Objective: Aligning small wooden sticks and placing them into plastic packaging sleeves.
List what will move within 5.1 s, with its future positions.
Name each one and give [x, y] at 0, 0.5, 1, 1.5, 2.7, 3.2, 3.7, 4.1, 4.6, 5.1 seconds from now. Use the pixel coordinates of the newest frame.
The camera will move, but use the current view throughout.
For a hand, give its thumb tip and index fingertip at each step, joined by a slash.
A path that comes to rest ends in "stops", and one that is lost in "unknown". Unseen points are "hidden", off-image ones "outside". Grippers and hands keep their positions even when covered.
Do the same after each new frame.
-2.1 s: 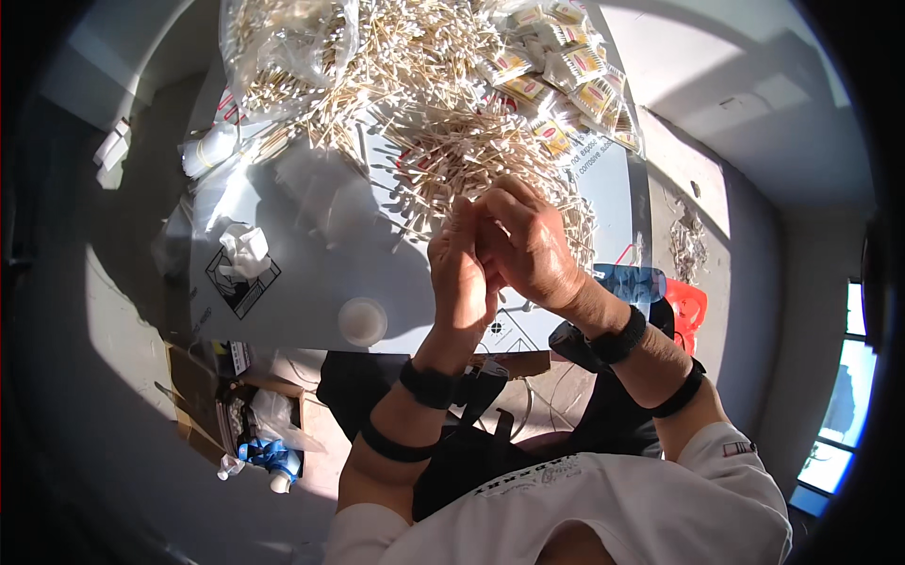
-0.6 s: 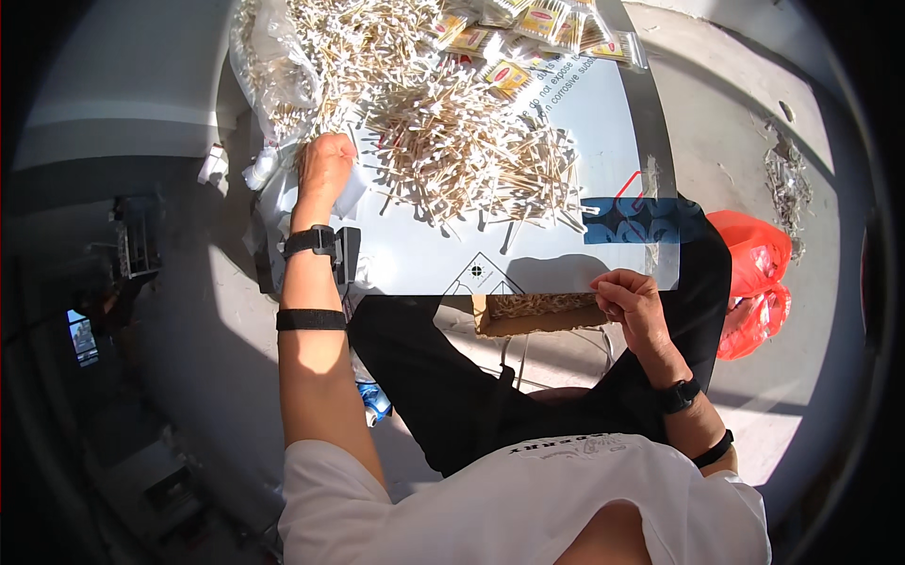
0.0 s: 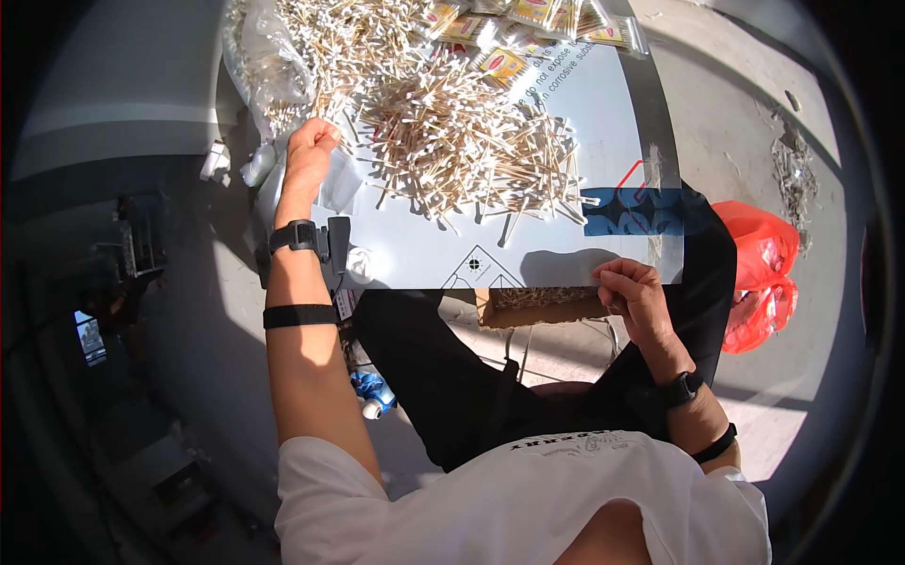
heap of loose cotton swabs: [454, 138] [454, 138] [463, 126] [383, 80] hidden hidden hidden hidden hidden hidden
left hand: [340, 135]/[339, 138] [472, 305]/[471, 306] [481, 207]/[503, 157] [397, 113]/[415, 74] [422, 191]/[416, 162] [436, 219]/[423, 186] [516, 240]/[509, 220] [418, 132]/[415, 124] [471, 166]/[486, 126] [419, 138]/[427, 119]
right hand: [604, 274]/[597, 277] [599, 271]/[592, 273] [595, 274]/[591, 280] [595, 277]/[589, 279] [599, 227]/[609, 207] [580, 225]/[584, 189] [593, 202]/[595, 190] [576, 219]/[588, 199] [547, 194]/[557, 183] [551, 176]/[550, 170]

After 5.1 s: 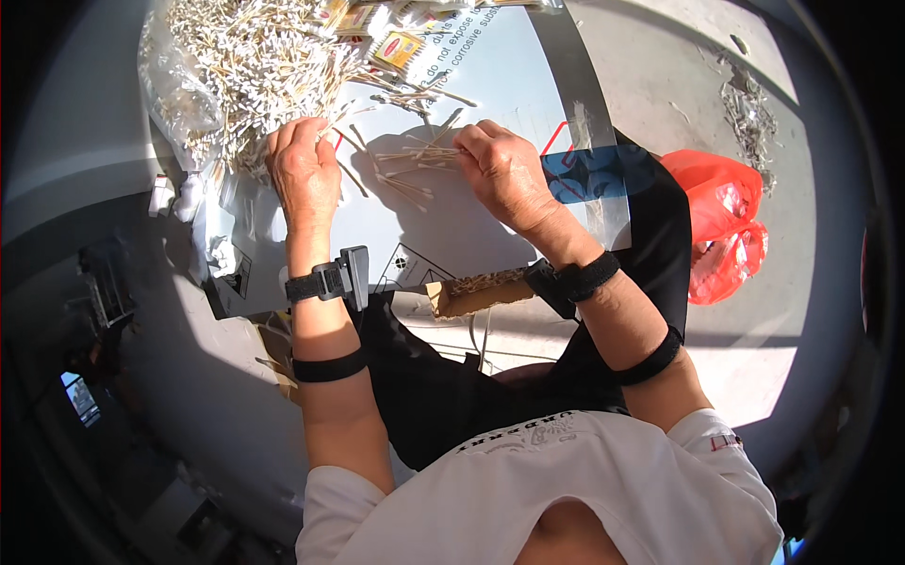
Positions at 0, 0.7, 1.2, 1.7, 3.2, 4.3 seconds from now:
row of aligned cotton swabs: hidden hidden [414, 195] [459, 201] [460, 210] [468, 205]
left hand: [325, 145]/[328, 124] [372, 213]/[360, 191] [394, 203]/[403, 185] [470, 237]/[440, 189] [432, 212]/[401, 175] [485, 240]/[446, 189]
right hand: [465, 157]/[463, 150] [486, 193]/[486, 182] [494, 202]/[492, 198] [504, 191]/[505, 184] [491, 195]/[482, 170] [495, 208]/[490, 189]

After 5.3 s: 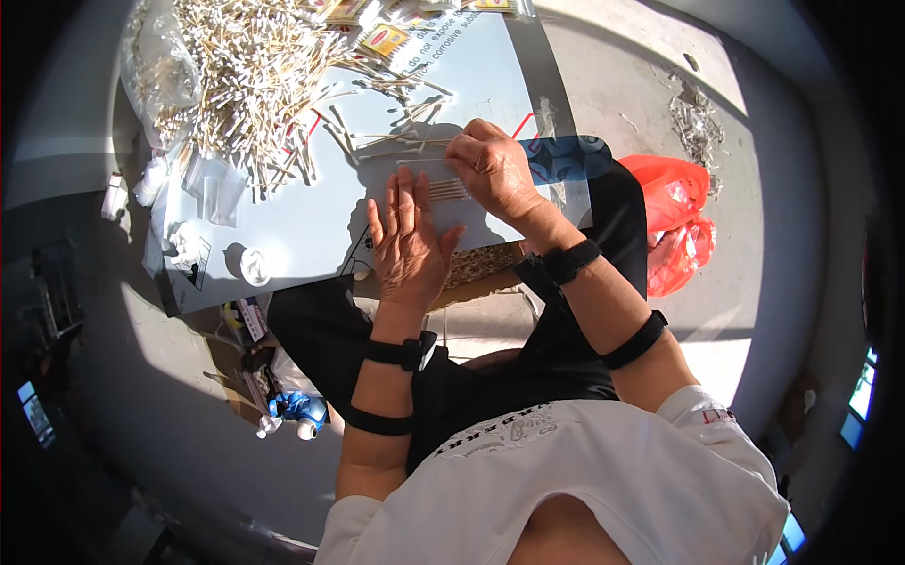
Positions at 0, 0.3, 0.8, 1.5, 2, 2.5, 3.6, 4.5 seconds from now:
right hand: [454, 160]/[455, 154] [457, 148]/[455, 132] [465, 154]/[469, 150] [451, 145]/[443, 132] [431, 150]/[429, 141] [455, 160]/[445, 132] [478, 147]/[466, 126] [475, 188]/[474, 182]

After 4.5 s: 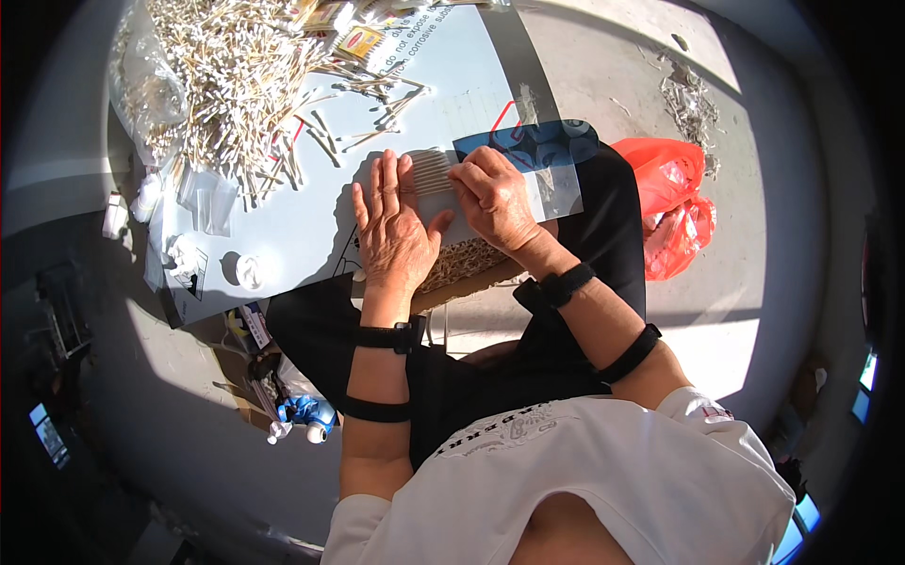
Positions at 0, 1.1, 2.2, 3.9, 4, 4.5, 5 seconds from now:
right hand: [459, 182]/[457, 175] [457, 183]/[452, 163] [452, 181]/[449, 162] [463, 164]/[459, 131] [458, 152]/[455, 121] [445, 153]/[447, 149] [465, 209]/[468, 195]

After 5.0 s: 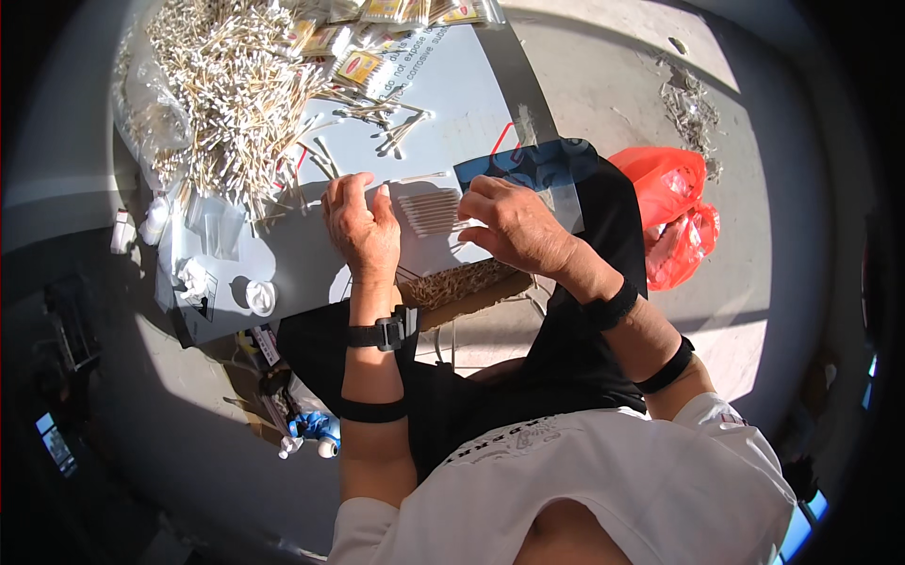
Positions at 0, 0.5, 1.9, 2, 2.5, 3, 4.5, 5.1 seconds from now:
row of aligned cotton swabs: [428, 212] [430, 212] [436, 206] [435, 205] [443, 194] [449, 189] stops
left hand: [381, 191]/[370, 180] [385, 154]/[378, 151] [393, 178]/[389, 155] [400, 180]/[395, 153] [442, 225]/[420, 170] [435, 173]/[402, 138] [205, 280]/[203, 278] [221, 232]/[217, 237]
right hand: [469, 232]/[472, 218] [457, 206]/[460, 197] [471, 167]/[466, 142] [461, 162]/[452, 134] [450, 156]/[434, 132] [459, 158]/[452, 130] [496, 186]/[486, 186] [417, 248]/[414, 233]

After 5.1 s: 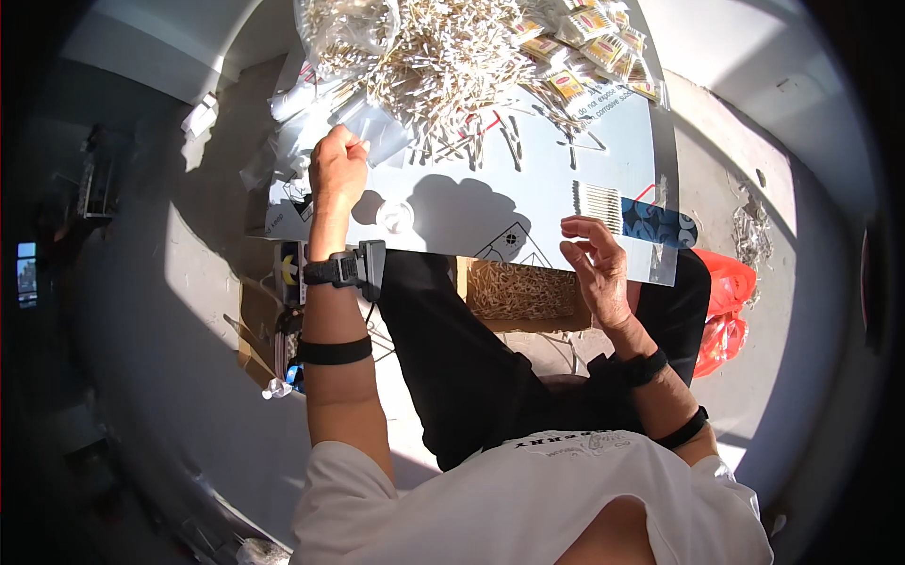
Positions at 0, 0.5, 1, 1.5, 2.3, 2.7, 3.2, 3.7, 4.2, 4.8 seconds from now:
clear plastic sleeve: hidden [345, 140] [538, 285] [596, 286] [623, 304] [650, 259] [678, 264] [684, 269] [684, 274] [676, 278]
left hand: [361, 147]/[353, 150] [361, 156]/[345, 158] [497, 273]/[491, 276] [367, 212]/[361, 208] [617, 283]/[612, 287] [637, 266]/[634, 272] [685, 276]/[674, 278] [691, 259]/[682, 263] [688, 267]/[685, 262] [694, 261]/[685, 269]
right hand: [566, 243]/[565, 231] [545, 281]/[541, 279] [542, 287]/[541, 275] [597, 281]/[595, 289] [622, 303]/[621, 304] [664, 274]/[662, 273] [678, 265]/[672, 276] [689, 255]/[681, 266] [689, 261]/[686, 273] [694, 257]/[690, 265]

